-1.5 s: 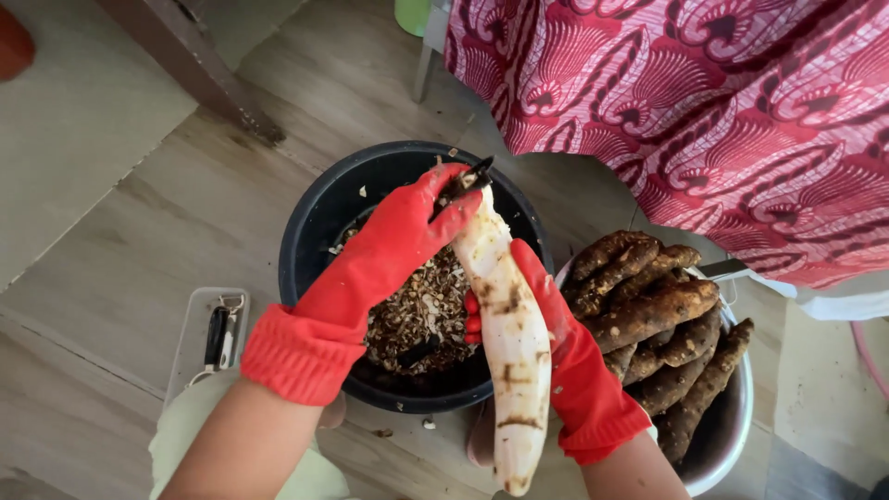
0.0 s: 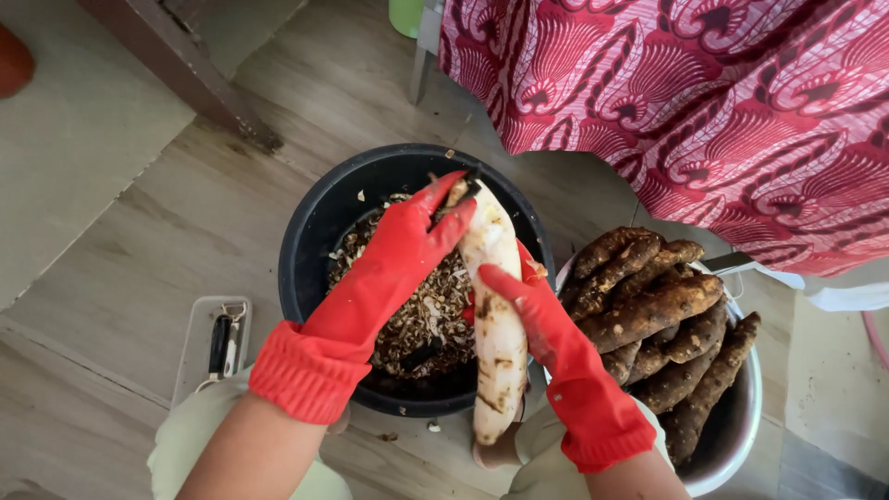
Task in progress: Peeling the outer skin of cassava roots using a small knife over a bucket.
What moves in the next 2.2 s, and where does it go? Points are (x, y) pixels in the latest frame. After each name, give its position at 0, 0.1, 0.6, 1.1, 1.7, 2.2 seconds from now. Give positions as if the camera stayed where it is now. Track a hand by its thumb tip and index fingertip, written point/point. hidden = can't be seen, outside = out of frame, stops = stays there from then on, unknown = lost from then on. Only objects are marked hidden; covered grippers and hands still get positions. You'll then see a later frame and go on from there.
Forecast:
peeled white cassava root: (499, 311) (497, 308) (491, 313) (494, 317) (533, 335) (536, 339)
small black peeler: (464, 189) (465, 190) (464, 194) (456, 190) (474, 224) (469, 217)
left hand: (473, 204)/(468, 175) (471, 205)/(464, 176) (476, 215)/(468, 176) (459, 209)/(460, 176) (478, 247)/(468, 169) (472, 238)/(475, 171)
right hand: (482, 269)/(502, 236) (474, 273)/(501, 231) (462, 265)/(493, 230) (478, 268)/(492, 239) (537, 256)/(477, 280) (542, 266)/(476, 277)

